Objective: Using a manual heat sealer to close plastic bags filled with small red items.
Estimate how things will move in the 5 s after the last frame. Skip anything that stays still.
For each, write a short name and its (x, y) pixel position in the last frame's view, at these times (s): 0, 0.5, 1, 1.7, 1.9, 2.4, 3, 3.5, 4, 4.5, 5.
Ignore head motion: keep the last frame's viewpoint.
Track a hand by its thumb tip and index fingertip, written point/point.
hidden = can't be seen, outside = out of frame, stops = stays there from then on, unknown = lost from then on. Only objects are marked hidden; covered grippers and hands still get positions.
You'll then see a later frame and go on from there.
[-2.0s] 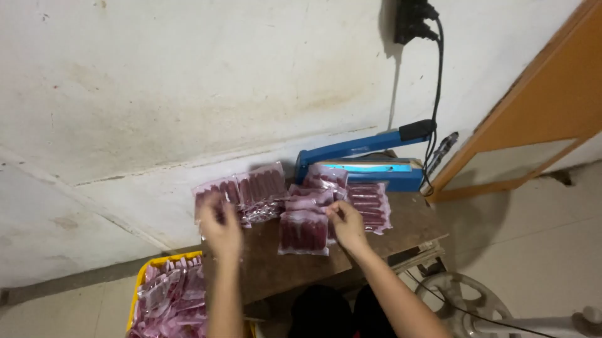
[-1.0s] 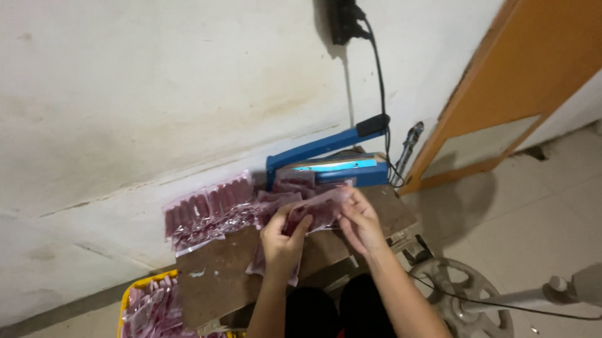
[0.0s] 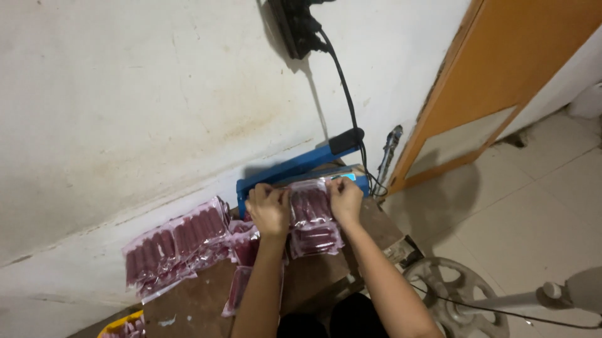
left hand: (289, 191)/(282, 196) (284, 179)/(275, 188) (333, 228)/(318, 196) (333, 228)/(319, 196) (333, 227)/(319, 196) (333, 227)/(319, 196) (333, 227)/(319, 196) (334, 229)/(318, 196) (301, 200)/(283, 200) (301, 198)/(283, 197) (314, 205)/(299, 182)
right hand: (328, 181)/(333, 185) (326, 176)/(330, 180) (332, 173)/(339, 174) (350, 181)/(342, 161) (350, 182)/(342, 161) (349, 182)/(342, 161) (350, 163)/(340, 146) (354, 182)/(345, 163) (356, 180)/(346, 163) (353, 186)/(342, 160) (328, 203)/(339, 184)

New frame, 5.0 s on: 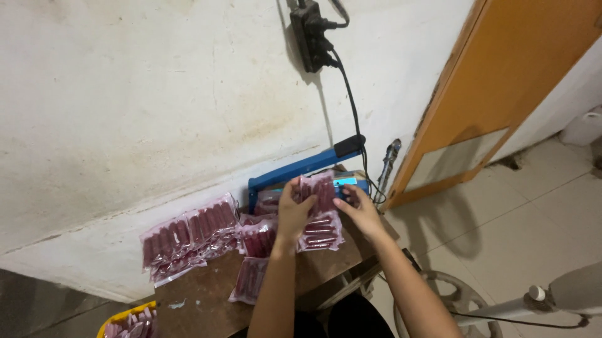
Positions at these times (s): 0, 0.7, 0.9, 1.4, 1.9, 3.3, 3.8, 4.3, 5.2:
plastic bag of red sticks: (317, 193) (247, 255) (182, 246) (167, 236) stops
plastic bag of red sticks: (251, 280) (251, 280) (251, 280) (251, 280) (255, 282) (300, 316) (292, 295) (307, 261) (310, 196)
left hand: (321, 202)/(307, 180) (229, 256)/(229, 250) (179, 247)/(175, 252) (152, 233)/(147, 236) (193, 255)/(191, 247) (302, 329)/(295, 331) (287, 321)/(263, 268) (292, 255)/(293, 252) (291, 186)/(286, 190)
right hand: (333, 202)/(344, 186) (257, 251)/(258, 232) (260, 248)/(263, 228) (285, 279)/(287, 273) (277, 263)/(280, 273) (313, 275)/(312, 281) (326, 271)/(322, 273) (337, 243)/(337, 242) (329, 177)/(333, 183)

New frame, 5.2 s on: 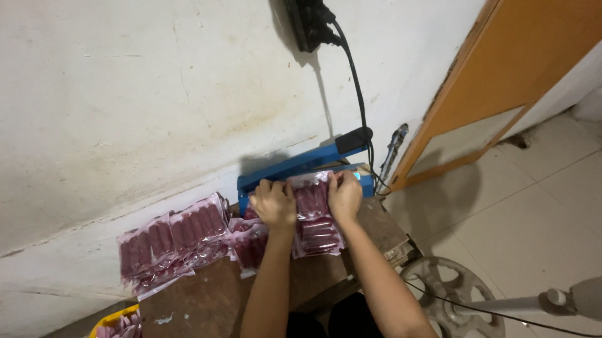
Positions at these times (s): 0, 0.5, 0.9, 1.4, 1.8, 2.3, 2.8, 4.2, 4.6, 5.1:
plastic bag of red sticks: (309, 196) (307, 195) (310, 195) (310, 201) (310, 201) (309, 200) (310, 197) (315, 197) (316, 214) (287, 270)
left hand: (288, 185)/(283, 189) (334, 226)/(323, 189) (337, 228)/(324, 194) (336, 225)/(324, 192) (336, 225)/(324, 192) (336, 225)/(324, 192) (336, 226)/(324, 193) (306, 194)/(291, 190) (313, 221)/(301, 197) (263, 265)/(261, 272)
right hand: (331, 173)/(336, 180) (331, 173)/(336, 180) (351, 170)/(338, 151) (351, 184)/(343, 165) (351, 186)/(342, 164) (352, 185)/(341, 164) (365, 174)/(354, 153) (355, 186)/(349, 161) (336, 194)/(336, 179) (300, 244)/(299, 248)

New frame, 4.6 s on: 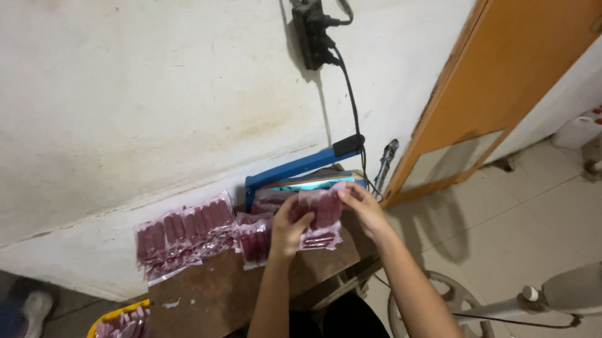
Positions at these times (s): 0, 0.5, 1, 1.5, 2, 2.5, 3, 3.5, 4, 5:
plastic bag of red sticks: (318, 208) (293, 251) (252, 248) (188, 219) (184, 223) stops
plastic bag of red sticks: (256, 241) (256, 241) (261, 241) (264, 241) (252, 236) (291, 232) (314, 214) (307, 196) (306, 194) (309, 198)
left hand: (315, 215)/(305, 194) (270, 249)/(268, 255) (246, 244)/(239, 235) (205, 209)/(188, 203) (240, 237)/(222, 217) (273, 233)/(271, 233) (292, 197)/(289, 201) (282, 176)/(280, 187) (331, 220)/(320, 191) (331, 222)/(320, 192)
right hand: (336, 191)/(336, 180) (305, 226)/(304, 230) (269, 212)/(267, 211) (278, 229)/(281, 222) (264, 222)/(263, 223) (318, 212)/(319, 208) (334, 193)/(336, 194) (327, 177)/(332, 181) (327, 177)/(332, 182) (350, 177)/(344, 165)

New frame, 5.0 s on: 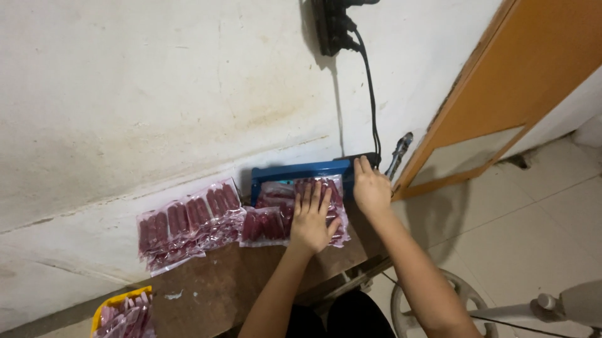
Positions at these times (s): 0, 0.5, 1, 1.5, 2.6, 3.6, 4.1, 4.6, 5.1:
plastic bag of red sticks: (318, 194) (317, 194) (317, 192) (320, 193) (322, 188) (201, 222) (167, 218) stops
plastic bag of red sticks: (263, 226) (263, 226) (263, 226) (263, 226) (263, 226) (263, 226) (263, 226) (258, 227) (264, 266)
left hand: (341, 222)/(330, 189) (340, 220)/(329, 189) (340, 221)/(329, 189) (302, 197)/(297, 188) (325, 191)/(308, 179) (197, 225)/(192, 221) (153, 218)/(136, 219) (164, 235)/(139, 227) (250, 256)/(252, 243)
right hand: (363, 174)/(357, 161) (362, 173)/(355, 160) (368, 164)/(361, 152) (369, 176)/(361, 161) (343, 193)/(349, 184) (297, 211)/(299, 195) (287, 214)/(294, 203) (272, 207)/(272, 205) (282, 226)/(269, 228)

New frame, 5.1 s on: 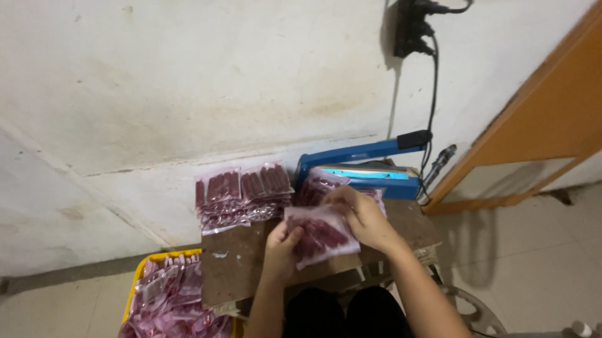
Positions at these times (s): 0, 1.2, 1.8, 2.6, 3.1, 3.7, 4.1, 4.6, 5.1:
plastic bag of red sticks: (321, 236) (365, 250) (365, 250) (361, 220) (362, 180) (362, 177) (362, 178) (364, 183) (364, 182)
left hand: (302, 229)/(303, 220) (347, 243)/(355, 240) (352, 246)/(357, 238) (337, 204)/(336, 203) (342, 164)/(333, 173) (361, 188)/(356, 178) (383, 219)/(379, 187) stops
right hand: (341, 203)/(329, 203) (389, 243)/(386, 238) (382, 243)/(378, 243) (386, 203)/(385, 207) (380, 168)/(384, 169) (380, 168)/(386, 170) (398, 169)/(400, 153) (407, 175)/(403, 157) (405, 178)/(403, 157)

